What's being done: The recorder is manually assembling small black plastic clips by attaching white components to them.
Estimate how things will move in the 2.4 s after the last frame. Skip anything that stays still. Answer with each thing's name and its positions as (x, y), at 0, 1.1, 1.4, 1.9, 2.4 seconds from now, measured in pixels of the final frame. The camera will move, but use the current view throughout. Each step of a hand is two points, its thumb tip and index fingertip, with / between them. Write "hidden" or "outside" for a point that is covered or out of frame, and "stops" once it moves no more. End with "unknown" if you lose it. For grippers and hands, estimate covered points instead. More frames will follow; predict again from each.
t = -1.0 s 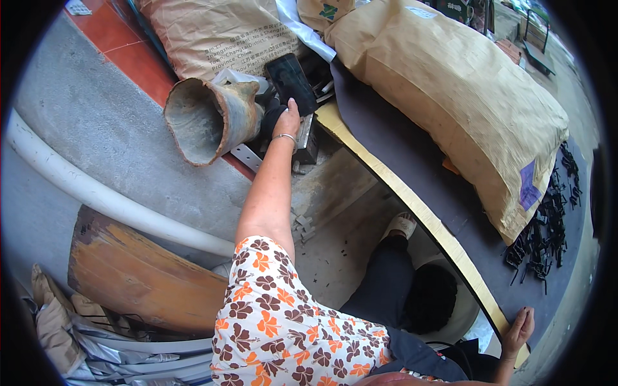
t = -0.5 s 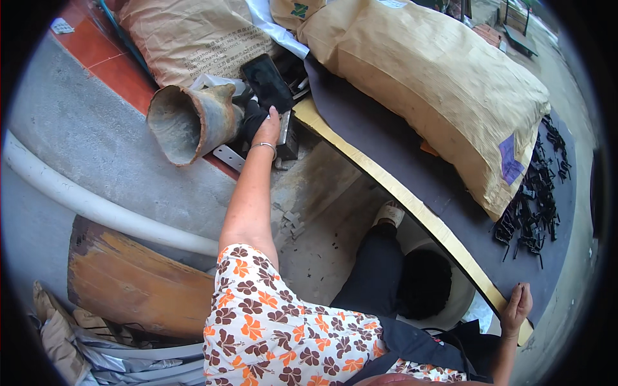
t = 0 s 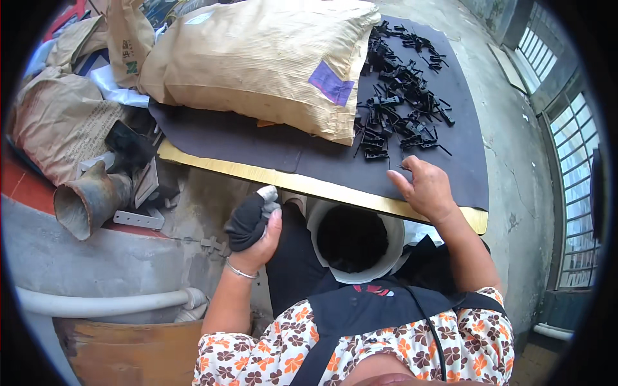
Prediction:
small black plastic clip: hidden (404, 216) (391, 221) (387, 218) (383, 216)
small white component: hidden (422, 232) (402, 217) (405, 224) (408, 231)
left hand: (273, 209)/(265, 190) (402, 231)/(404, 209) (396, 232)/(396, 210) (392, 230)/(396, 209) (384, 223)/(384, 203)
right hand: (392, 173)/(404, 166) (409, 233)/(416, 229) (407, 220)/(409, 225) (397, 223)/(395, 229) (406, 232)/(406, 225)

